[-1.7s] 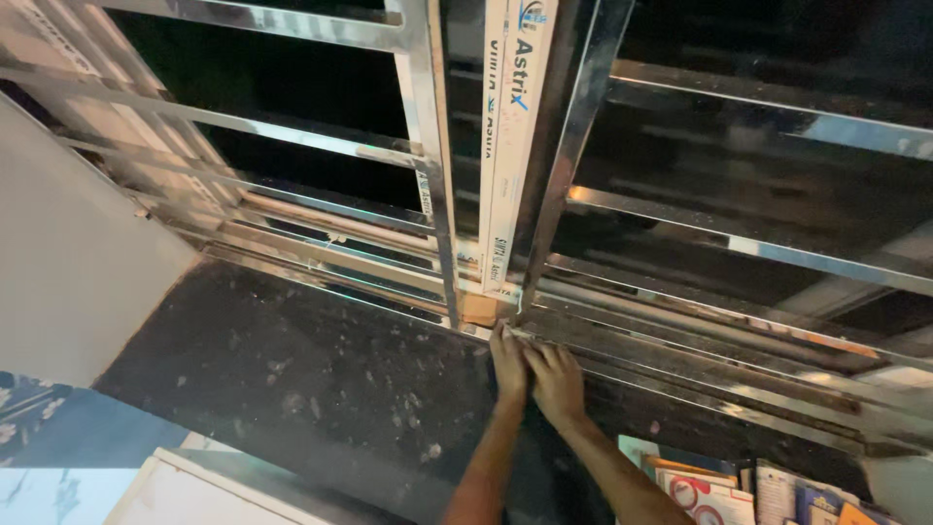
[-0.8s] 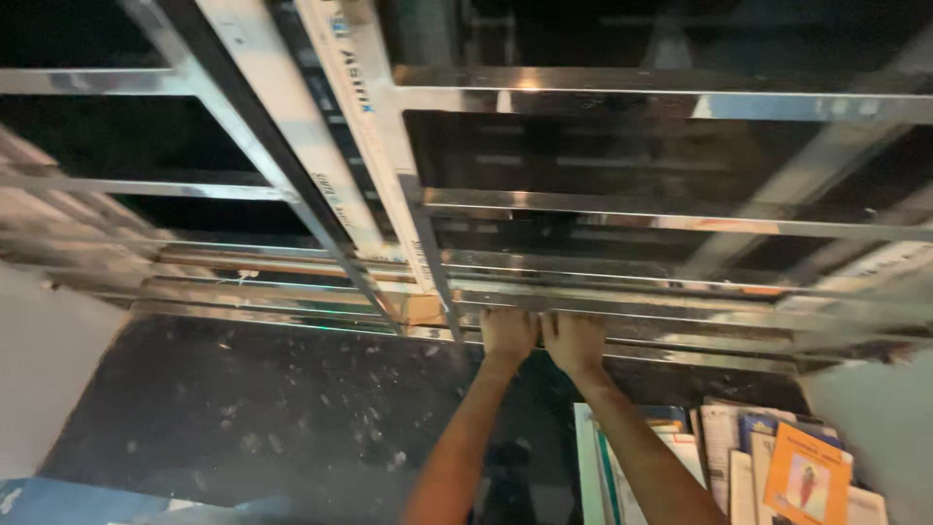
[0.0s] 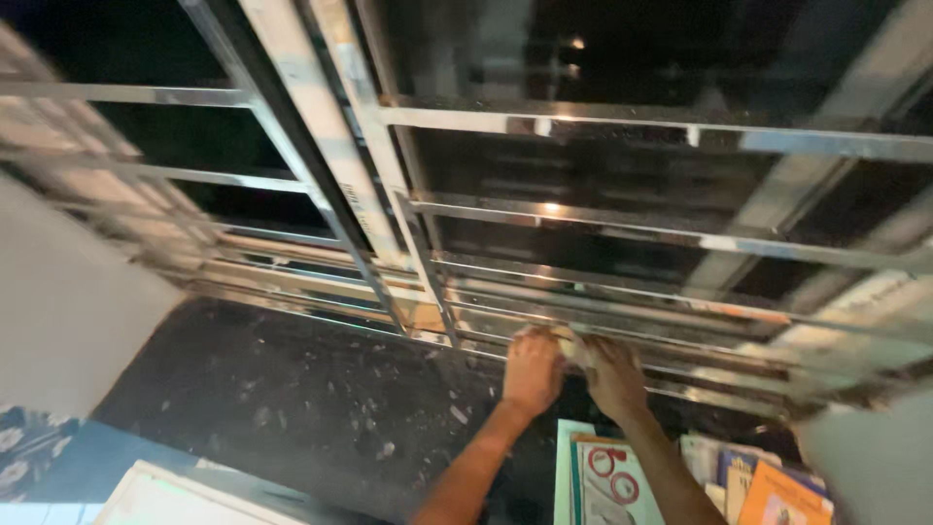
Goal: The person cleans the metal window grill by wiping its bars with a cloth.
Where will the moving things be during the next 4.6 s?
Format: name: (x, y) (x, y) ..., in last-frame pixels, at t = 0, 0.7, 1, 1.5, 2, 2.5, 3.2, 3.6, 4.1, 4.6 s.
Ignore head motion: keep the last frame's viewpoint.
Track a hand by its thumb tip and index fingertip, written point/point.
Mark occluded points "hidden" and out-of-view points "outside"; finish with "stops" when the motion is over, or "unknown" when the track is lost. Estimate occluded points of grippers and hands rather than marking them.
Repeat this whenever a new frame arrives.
pink and yellow cleaning cloth: (570, 346) (641, 363) (666, 367) (690, 367) (889, 415) (872, 400) outside outside outside outside
left hand: (561, 363)/(557, 342) (653, 380)/(628, 345) (656, 381)/(649, 345) (676, 378)/(672, 348) (853, 418)/(883, 384) (868, 418)/(892, 385) outside outside outside outside
right hand: (589, 366)/(586, 336) (643, 370)/(647, 347) (678, 383)/(687, 356) (705, 379)/(709, 357) (893, 442)/(923, 422) (843, 418)/(866, 409) outside outside outside outside

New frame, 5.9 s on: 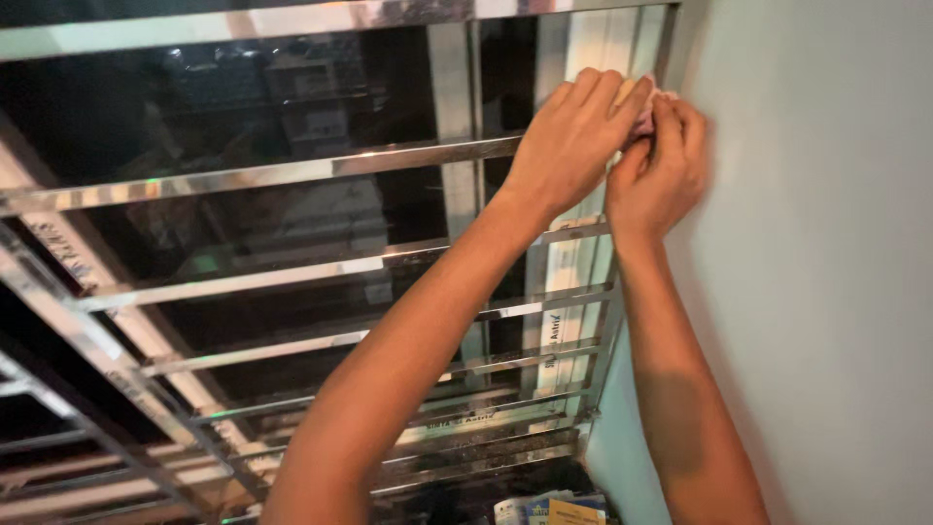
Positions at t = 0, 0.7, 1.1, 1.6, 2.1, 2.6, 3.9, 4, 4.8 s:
pink and yellow cleaning cloth: (643, 106) (471, 134) (438, 133) (391, 170) (420, 162) (445, 265) (447, 334) (447, 341) (455, 335)
left hand: (627, 129)/(648, 73) (438, 158)/(460, 75) (398, 135)/(404, 115) (398, 196)/(362, 170) (386, 168)/(392, 121) (444, 291)/(431, 236) (440, 359)/(420, 322) (419, 371)/(422, 333) (454, 334)/(445, 326)
right hand: (646, 143)/(660, 96) (517, 139)/(488, 113) (456, 168)/(449, 116) (389, 192)/(378, 139) (428, 190)/(410, 139) (445, 282)/(442, 232) (444, 360)/(447, 320) (442, 367)/(450, 328) (454, 335)/(452, 323)

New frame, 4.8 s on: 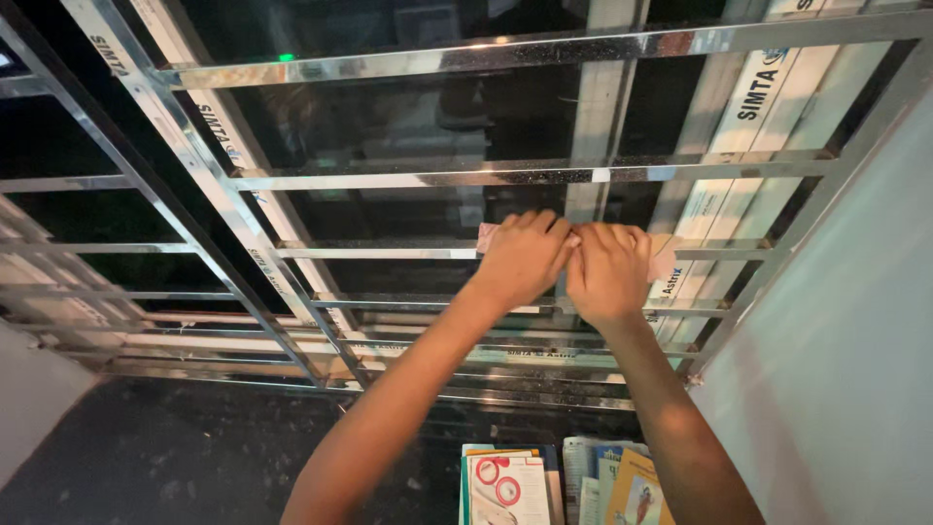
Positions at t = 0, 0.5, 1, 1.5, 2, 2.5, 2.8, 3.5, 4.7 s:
pink and yellow cleaning cloth: (574, 244) (572, 234) (577, 211) (582, 283) (582, 283) (627, 299) (693, 310) (694, 345) (439, 367)
left hand: (574, 242)/(564, 233) (569, 231)/(557, 234) (567, 193)/(551, 213) (549, 311)/(569, 275) (577, 276)/(557, 289) (619, 307)/(603, 298) (670, 319)/(685, 294) (674, 349)/(684, 333) (453, 416)/(442, 410)
right hand: (575, 243)/(574, 232) (573, 228)/(581, 231) (581, 198)/(591, 214) (592, 291)/(593, 268) (588, 274)/(599, 284) (633, 311)/(635, 282) (697, 317)/(708, 301) (704, 353)/(718, 335) (471, 388)/(505, 362)

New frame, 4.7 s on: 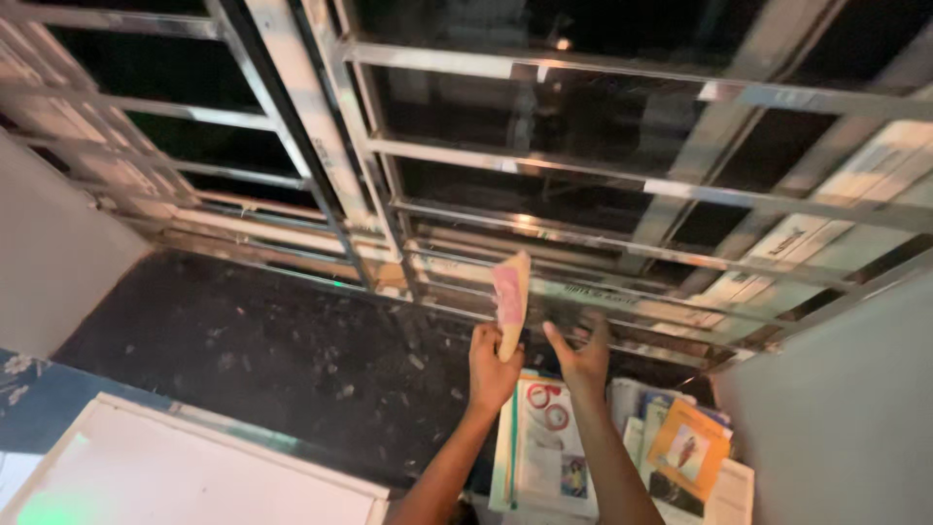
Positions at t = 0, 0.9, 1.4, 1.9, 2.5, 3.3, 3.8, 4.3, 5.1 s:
pink and yellow cleaning cloth: (510, 299) (490, 315) (485, 299) (456, 266) (463, 280) (496, 283) (496, 253) (501, 271) (490, 280)
left hand: (521, 347)/(509, 340) (476, 342)/(474, 341) (447, 300)/(442, 293) (427, 261)/(427, 242) (465, 252)/(461, 240) (502, 263)/(514, 261) (488, 261)/(483, 239) (460, 271)/(475, 244) (485, 244)/(474, 254)
right hand: (544, 323)/(577, 303) (509, 335)/(492, 333) (512, 299)/(513, 296) (487, 259)/(497, 232) (474, 254)/(480, 246) (500, 285)/(522, 265) (497, 285)/(505, 259) (537, 285)/(542, 254) (490, 244)/(502, 257)

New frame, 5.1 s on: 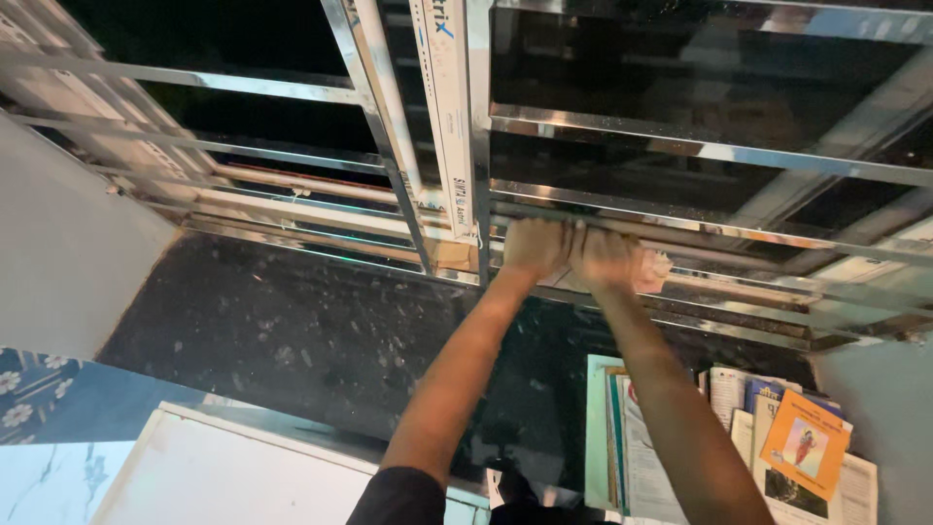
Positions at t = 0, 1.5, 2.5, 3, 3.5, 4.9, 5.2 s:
pink and yellow cleaning cloth: (577, 265) (652, 255) (707, 264) (765, 275) (784, 281) (775, 310) (781, 306)
left hand: (572, 226)/(555, 236) (641, 256)/(638, 235) (701, 243)/(676, 228) (773, 252)/(737, 254) (778, 284)/(758, 250) (770, 315)/(755, 287) (773, 308)/(750, 288)
right hand: (579, 225)/(589, 239) (654, 254)/(675, 232) (722, 238)/(733, 244) (796, 244)/(793, 258) (791, 286)/(826, 265) (804, 316)/(814, 291) (813, 320)/(821, 294)

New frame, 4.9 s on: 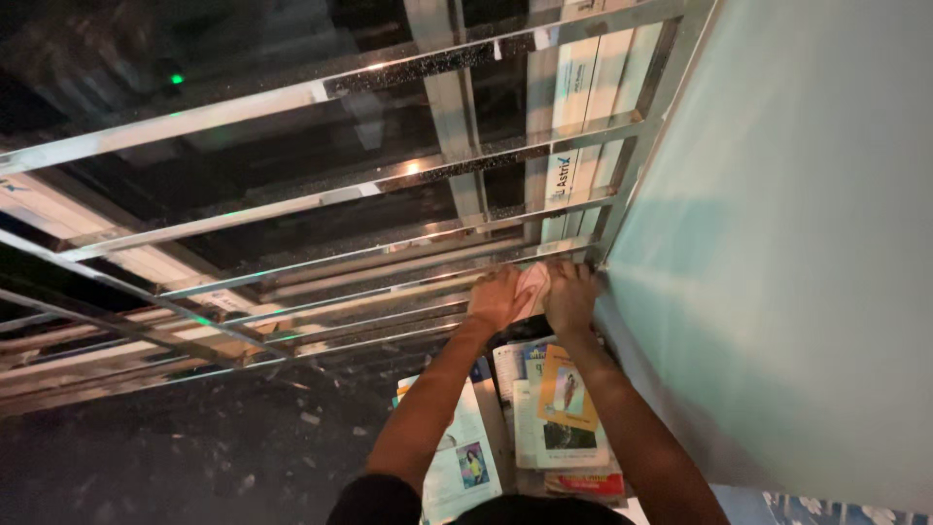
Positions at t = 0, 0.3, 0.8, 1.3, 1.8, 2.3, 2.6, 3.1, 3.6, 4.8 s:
pink and yellow cleaning cloth: (534, 286) (536, 280) (586, 265) (578, 278) (601, 231) (622, 214) (631, 174) (674, 109) (586, 194) (320, 256)
left hand: (533, 291)/(519, 270) (533, 284)/(515, 273) (571, 265)/(567, 244) (564, 287)/(570, 261) (591, 237)/(591, 201) (610, 238)/(627, 210) (613, 192)/(616, 157) (657, 146)/(669, 95) (567, 218)/(573, 180) (301, 267)/(276, 239)
right hand: (552, 282)/(549, 260) (559, 283)/(554, 260) (592, 284)/(601, 270) (580, 297)/(586, 291) (602, 251)/(613, 231) (606, 223)/(623, 211) (629, 199)/(646, 182) (653, 149)/(673, 132) (590, 219)/(599, 199) (320, 278)/(307, 235)

